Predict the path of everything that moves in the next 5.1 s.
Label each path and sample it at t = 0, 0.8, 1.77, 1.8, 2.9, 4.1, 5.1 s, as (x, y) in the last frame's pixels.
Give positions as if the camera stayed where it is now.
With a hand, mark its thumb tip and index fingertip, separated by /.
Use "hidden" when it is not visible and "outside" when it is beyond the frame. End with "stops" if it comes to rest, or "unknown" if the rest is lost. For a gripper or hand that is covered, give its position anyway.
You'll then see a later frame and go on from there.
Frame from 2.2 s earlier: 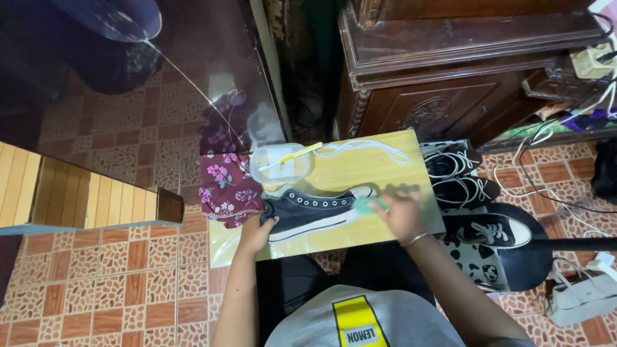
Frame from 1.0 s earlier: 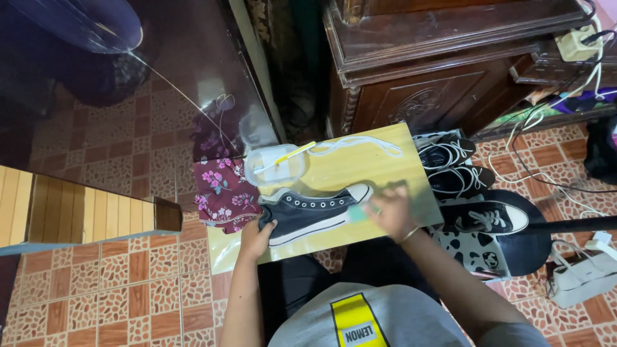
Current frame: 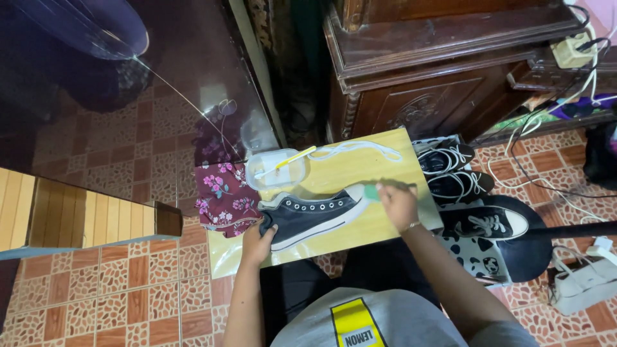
black high-top sneaker without laces: (309, 216) (317, 223) (328, 218) (328, 217) (326, 216) (325, 232) (322, 221)
green scrub brush: (375, 193) (380, 196) (352, 186) (352, 183) (349, 188) (331, 208) (339, 215)
left hand: (275, 227)/(273, 224) (279, 234)/(274, 230) (301, 244)/(305, 233) (301, 241)/(305, 232) (294, 242)/(302, 228) (296, 244)/(306, 236) (294, 249)/(301, 230)
right hand: (378, 187)/(382, 194) (384, 188)/(390, 191) (357, 192)/(362, 173) (356, 193)/(358, 171) (351, 195)/(353, 175) (334, 213)/(335, 198) (345, 223)/(339, 201)

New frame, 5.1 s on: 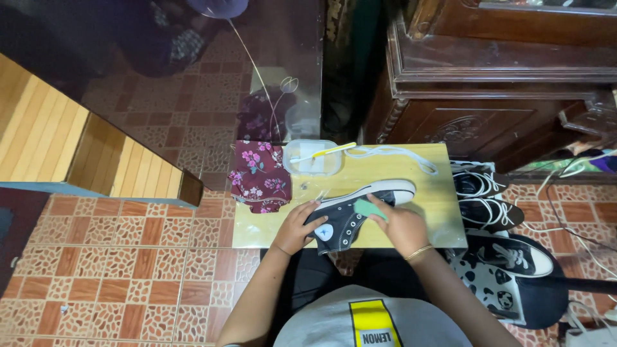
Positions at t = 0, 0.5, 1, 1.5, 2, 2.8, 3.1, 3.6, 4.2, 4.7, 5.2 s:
black high-top sneaker without laces: (351, 211) (350, 203) (347, 199) (346, 199) (351, 199) (348, 203) (345, 201) stops
green scrub brush: (369, 209) (413, 202) (336, 158) (338, 159) (398, 197) (366, 182) (353, 198) (373, 182) (334, 201) (343, 192) (376, 179)
left hand: (320, 232)/(328, 216) (314, 223)/(322, 208) (319, 217)/(318, 201) (320, 218)/(317, 203) (334, 221)/(319, 192) (347, 245)/(344, 218) (343, 242)/(344, 217) stops
right hand: (373, 218)/(371, 195) (413, 213)/(423, 196) (350, 157)/(342, 150) (350, 165)/(345, 159) (404, 208)/(403, 195) (372, 187)/(375, 181) (363, 203)/(364, 197) (378, 189)/(382, 184) (340, 210)/(335, 199) (353, 193)/(353, 192) (385, 190)/(381, 176)

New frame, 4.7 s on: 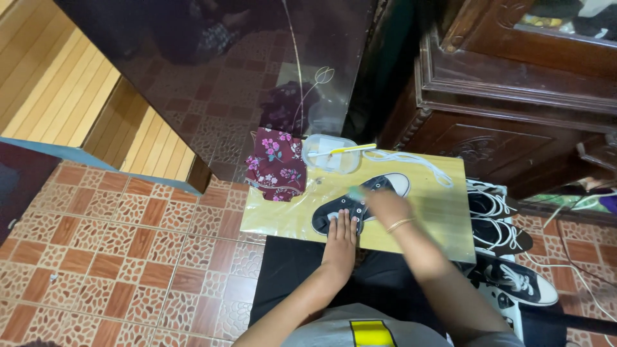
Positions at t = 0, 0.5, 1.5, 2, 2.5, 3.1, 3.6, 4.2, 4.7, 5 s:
green scrub brush: (359, 195) (393, 186) (378, 222) (381, 205) (346, 161) (397, 192) (405, 209) (378, 226) (373, 220) (361, 219)
left hand: (349, 243)/(355, 218) (350, 243)/(355, 218) (340, 206)/(343, 193) (332, 198)/(332, 187) (325, 193)/(331, 184) stops
right hand: (370, 197)/(368, 196) (401, 198)/(398, 184) (386, 237)/(386, 225) (388, 218)/(384, 201) (357, 158)/(354, 159) (403, 200)/(406, 189) (407, 219)/(413, 210) (380, 237)/(385, 224) (381, 235)/(382, 223) (367, 235)/(369, 222)

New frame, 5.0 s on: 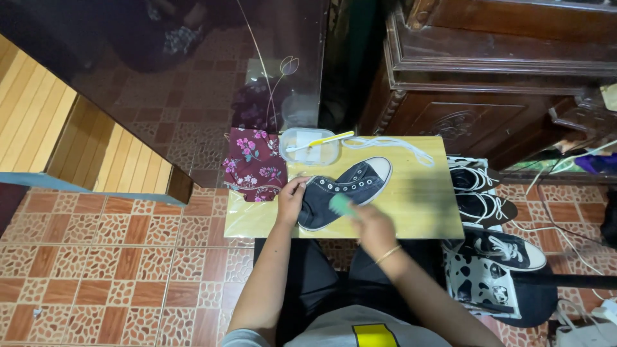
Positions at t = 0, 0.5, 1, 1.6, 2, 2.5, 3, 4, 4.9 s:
green scrub brush: (343, 206) (338, 210) (340, 206) (366, 188) (363, 189) (363, 193) (364, 199) (345, 217) (326, 150)
right hand: (351, 221)/(351, 208) (346, 224)/(344, 210) (351, 220)/(347, 205) (369, 201)/(370, 186) (367, 202)/(366, 188) (368, 207)/(367, 190) (372, 214)/(370, 200) (349, 225)/(341, 210) (340, 146)/(340, 150)

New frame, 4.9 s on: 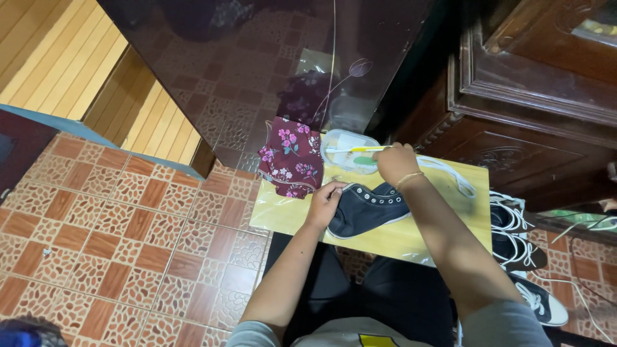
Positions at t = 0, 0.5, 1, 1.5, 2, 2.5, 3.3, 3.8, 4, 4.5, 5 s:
green scrub brush: (366, 161) (386, 179) (376, 215) (385, 224) (377, 229) (364, 233) (370, 232) (392, 231) (392, 231) (407, 190) (362, 160)
right hand: (382, 161)/(380, 164) (390, 190)/(389, 175) (387, 232)/(388, 220) (388, 236)/(389, 223) (382, 246)/(382, 233) (368, 249)/(368, 235) (377, 247)/(377, 234) (393, 241)/(396, 228) (394, 240)/(395, 227) (416, 202)/(408, 183) (377, 157)/(368, 159)

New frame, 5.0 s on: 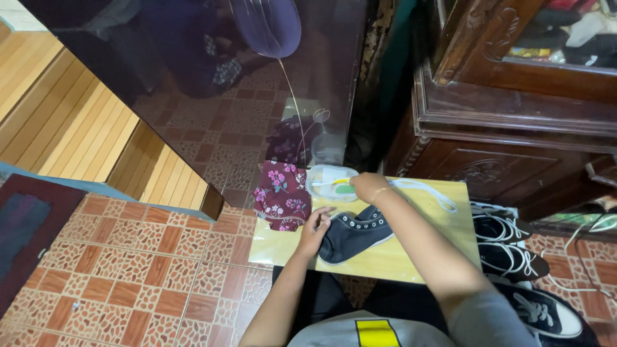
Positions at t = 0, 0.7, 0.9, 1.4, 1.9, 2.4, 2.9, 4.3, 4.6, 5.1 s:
black high-top sneaker without laces: (359, 232) (368, 234) (365, 231) (365, 234) (365, 230) (386, 228) (378, 236) (379, 238) (377, 235) (372, 238)
green scrub brush: (346, 189) (364, 254) (364, 239) (379, 227) (369, 259) (354, 235) (375, 225) (397, 225) (380, 228) (350, 193)
left hand: (329, 220)/(329, 209) (345, 262)/(344, 265) (343, 263)/(345, 264) (342, 275)/(344, 263) (342, 262)/(325, 230) (351, 253)/(347, 241) (350, 256)/(349, 247) (348, 264)/(338, 226) (346, 265)/(338, 225) (347, 265)/(342, 230)
right hand: (359, 185)/(352, 187) (375, 265)/(365, 249) (381, 246)/(375, 242) (389, 239)/(392, 235) (379, 276)/(377, 263) (365, 249)/(362, 238) (386, 239)/(384, 227) (402, 235)/(403, 222) (389, 239)/(391, 229) (358, 192)/(358, 190)

